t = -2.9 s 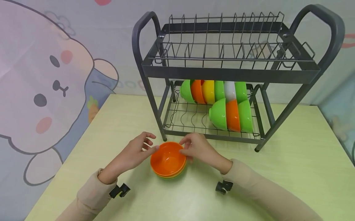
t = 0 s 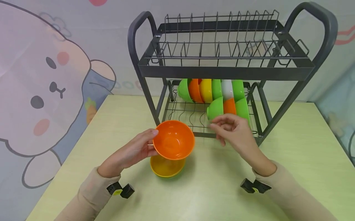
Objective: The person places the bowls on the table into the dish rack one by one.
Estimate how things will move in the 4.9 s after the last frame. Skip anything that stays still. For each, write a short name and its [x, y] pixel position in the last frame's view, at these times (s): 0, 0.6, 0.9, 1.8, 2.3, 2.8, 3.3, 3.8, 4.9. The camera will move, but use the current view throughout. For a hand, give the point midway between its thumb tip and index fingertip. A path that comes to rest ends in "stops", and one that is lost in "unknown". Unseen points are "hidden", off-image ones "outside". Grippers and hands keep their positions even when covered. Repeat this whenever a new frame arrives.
orange bowl: [174, 140] [177, 139] [179, 138] [189, 129] [191, 123] [193, 119] [194, 113] [196, 113] [201, 111]
left hand: [162, 132] [164, 132] [166, 130] [174, 123] [177, 118] [180, 113] [183, 107] [187, 106] [199, 103]
right hand: [208, 125] [238, 116] [254, 113] [277, 97] [279, 99] [282, 99] stops

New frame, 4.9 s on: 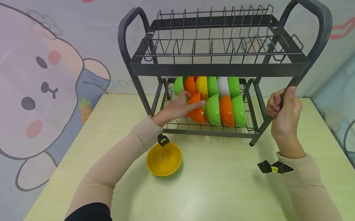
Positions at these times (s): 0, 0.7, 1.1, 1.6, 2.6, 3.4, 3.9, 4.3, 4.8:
left hand: [195, 101] [198, 102] [198, 102] [198, 102] [190, 106] [180, 116] [174, 123] [169, 130] [163, 134]
right hand: [277, 97] [277, 97] [278, 97] [277, 97] [273, 96] [271, 110] [238, 119] [217, 125] [191, 140]

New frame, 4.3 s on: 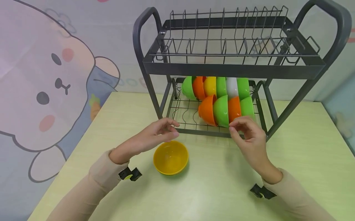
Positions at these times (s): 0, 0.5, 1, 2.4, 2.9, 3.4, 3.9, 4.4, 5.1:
yellow bowl: [171, 158] [171, 158] [171, 158] [171, 157] [170, 152] [170, 148] [170, 146] [172, 145] [175, 139]
left hand: [177, 129] [171, 133] [166, 136] [160, 136] [157, 134] [159, 134] [161, 136] [162, 134] [164, 130]
right hand: [226, 127] [198, 140] [185, 143] [180, 143] [181, 138] [181, 135] [182, 133] [185, 130] [206, 122]

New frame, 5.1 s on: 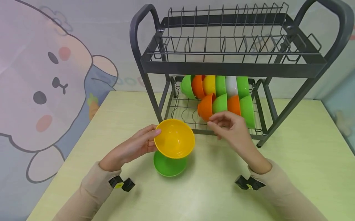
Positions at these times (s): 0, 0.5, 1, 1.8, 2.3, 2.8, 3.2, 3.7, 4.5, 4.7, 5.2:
yellow bowl: [174, 139] [177, 136] [178, 134] [185, 126] [187, 121] [187, 114] [188, 110] [188, 108] [193, 108] stops
left hand: [163, 130] [164, 128] [165, 126] [173, 119] [176, 114] [181, 108] [183, 104] [185, 101] [191, 101] stops
right hand: [206, 122] [229, 115] [269, 104] [292, 88] [287, 96] stops

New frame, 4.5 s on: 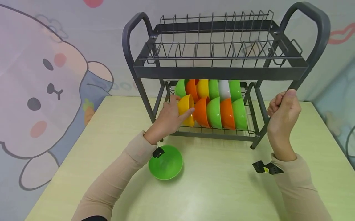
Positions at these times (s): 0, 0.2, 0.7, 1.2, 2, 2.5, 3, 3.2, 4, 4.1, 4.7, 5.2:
left hand: [185, 104] [185, 104] [187, 105] [188, 105] [189, 106] [189, 107] [186, 109] [184, 109] [178, 122] [177, 124] [171, 133] [165, 135]
right hand: [276, 98] [276, 98] [276, 98] [276, 98] [276, 97] [276, 97] [276, 96] [279, 95] [284, 107] [281, 109] [257, 122] [217, 146]

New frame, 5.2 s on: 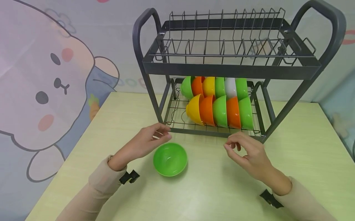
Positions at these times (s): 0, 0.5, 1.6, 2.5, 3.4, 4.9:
green bowl: [170, 160] [170, 160] [170, 160] [170, 160] [171, 155] [180, 144]
left hand: [170, 132] [168, 135] [165, 136] [164, 137] [163, 137] [168, 132]
right hand: [222, 144] [201, 152] [186, 152] [182, 154] [184, 150] [196, 138]

